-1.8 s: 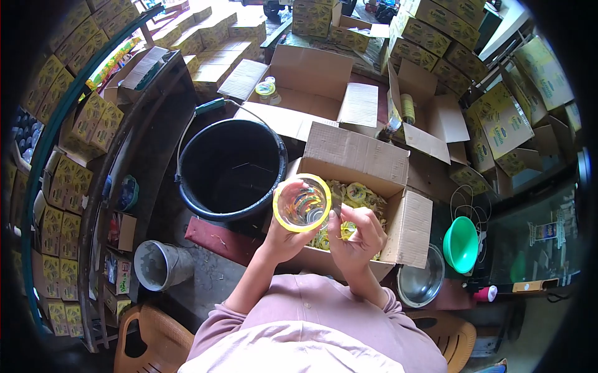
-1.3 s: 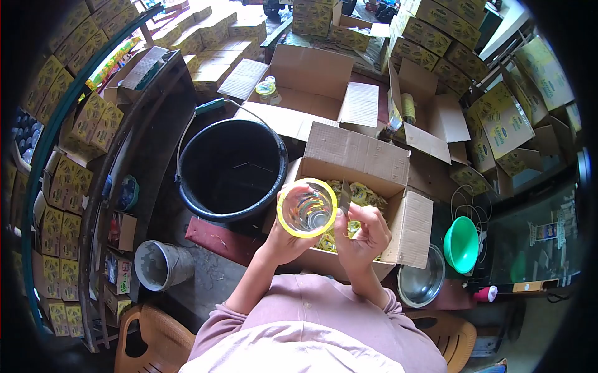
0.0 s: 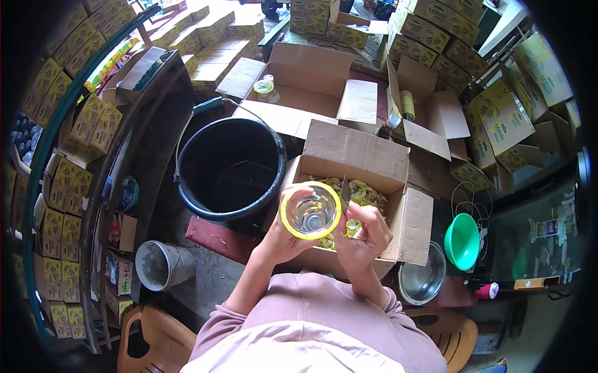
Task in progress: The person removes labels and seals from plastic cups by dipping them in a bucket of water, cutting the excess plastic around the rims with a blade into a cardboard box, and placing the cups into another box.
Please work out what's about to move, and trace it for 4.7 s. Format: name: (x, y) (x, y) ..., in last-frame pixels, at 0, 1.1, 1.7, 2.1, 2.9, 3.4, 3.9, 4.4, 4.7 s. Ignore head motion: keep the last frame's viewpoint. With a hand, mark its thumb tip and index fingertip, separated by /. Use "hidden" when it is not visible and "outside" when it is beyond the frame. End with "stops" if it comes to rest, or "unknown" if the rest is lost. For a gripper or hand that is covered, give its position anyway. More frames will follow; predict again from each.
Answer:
clear plastic cup with yellow rim: (310, 211) (309, 209) (308, 211) (300, 202) (305, 205) (311, 209) (315, 217) (314, 217) (311, 213)
flat metal cutting blade: (345, 196) (343, 197) (338, 196) (330, 199) (338, 198) (343, 198) (344, 195) (346, 198) (345, 206)
left hand: (321, 234)/(309, 192) (320, 234)/(310, 193) (315, 234)/(308, 193) (323, 220)/(301, 184) (324, 225)/(308, 188) (327, 232)/(311, 191) (326, 239)/(316, 198) stops
right hand: (338, 211)/(348, 206) (338, 213)/(345, 208) (337, 212)/(342, 204) (330, 215)/(334, 208) (337, 212)/(342, 205) (340, 216)/(346, 212) (342, 211)/(347, 204) (342, 214)/(349, 209) (341, 221)/(348, 216)

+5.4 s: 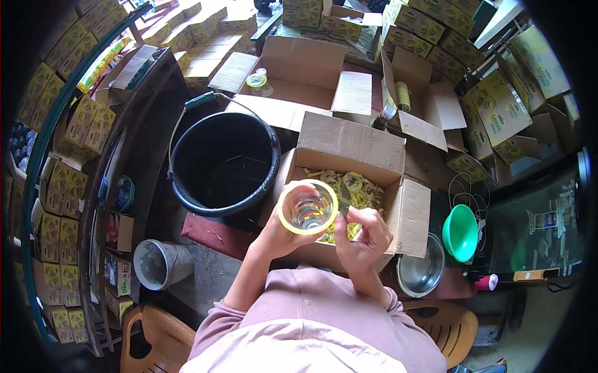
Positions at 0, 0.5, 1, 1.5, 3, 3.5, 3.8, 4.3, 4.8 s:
clear plastic cup with yellow rim: (307, 208) (310, 211) (308, 211) (319, 214) (300, 206) (321, 207) (324, 208) (325, 210) (331, 217)
flat metal cutting blade: (344, 200) (341, 192) (340, 194) (348, 192) (337, 204) (353, 205) (357, 196) (361, 207) (365, 200)
left hand: (324, 233)/(311, 190) (322, 236)/(316, 195) (320, 237)/(314, 195) (328, 239)/(323, 201) (306, 223)/(295, 180) (337, 231)/(321, 187) (339, 233)/(326, 192) (339, 235)/(333, 198) (340, 240)/(335, 200)
right hand: (339, 216)/(347, 213) (339, 210)/(344, 205) (338, 215)/(344, 209) (346, 207)/(351, 199) (334, 215)/(342, 205) (348, 216)/(357, 208) (354, 208)/(361, 199) (358, 220)/(367, 213) (360, 215)/(368, 208)

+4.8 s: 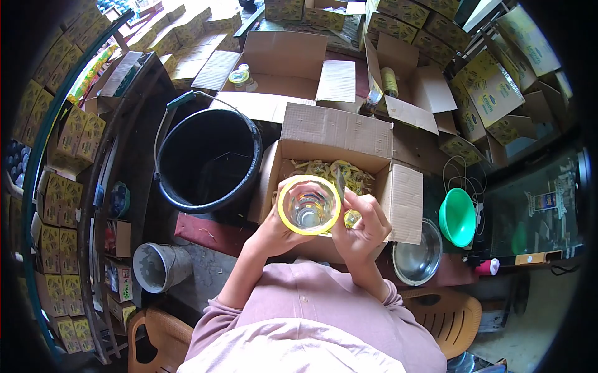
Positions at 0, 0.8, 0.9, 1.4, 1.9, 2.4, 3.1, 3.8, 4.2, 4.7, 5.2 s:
clear plastic cup with yellow rim: (309, 205) (309, 207) (308, 206) (309, 206) (308, 208) (308, 206) (308, 199) (313, 201) (303, 197) (292, 193) (302, 217)
flat metal cutting blade: (341, 185) (343, 192) (341, 191) (342, 197) (346, 196) (349, 195) (327, 199) (350, 180) (364, 186) (365, 198) (395, 233)
left hand: (321, 228)/(311, 187) (319, 234)/(315, 192) (320, 232)/(315, 191) (318, 234)/(316, 194) (318, 234)/(318, 190) (304, 207)/(306, 174) (323, 219)/(311, 177) (327, 225)/(316, 180) (320, 219)/(303, 177) (307, 210)/(291, 171) (280, 207)/(293, 184)
right hand: (338, 201)/(344, 192) (340, 206)/(345, 198) (338, 206)/(344, 199) (340, 210)/(346, 199) (343, 211)/(350, 201) (345, 209)/(353, 198) (334, 211)/(335, 204) (349, 195)/(352, 187) (357, 192)/(364, 172) (363, 204)/(375, 178) (394, 233)/(412, 223)

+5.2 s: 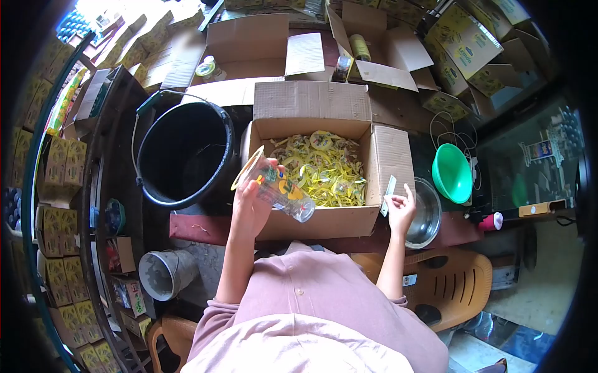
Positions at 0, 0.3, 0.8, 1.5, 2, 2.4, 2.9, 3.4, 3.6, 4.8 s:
clear plastic cup with yellow rim: (278, 189) (277, 191) (215, 170) (192, 145) (178, 147) (208, 150) (206, 160) (309, 66) (363, 45) (344, 68)
left hand: (251, 182)/(264, 158) (256, 182)/(267, 158) (185, 158)/(202, 145) (170, 150)/(183, 138) (166, 154)/(177, 138) (184, 155)/(200, 140) (170, 200)/(198, 183) (177, 170)/(160, 170) (181, 167)/(168, 163) (176, 166)/(167, 162)
right hand: (386, 196)/(404, 183) (384, 199)/(400, 187) (387, 196)/(405, 186) (312, 199)/(324, 169) (319, 203)/(326, 184) (272, 196)/(287, 152) (215, 171)/(213, 143) (336, 69)/(337, 64) (367, 46)/(375, 44) (335, 74)/(343, 66)

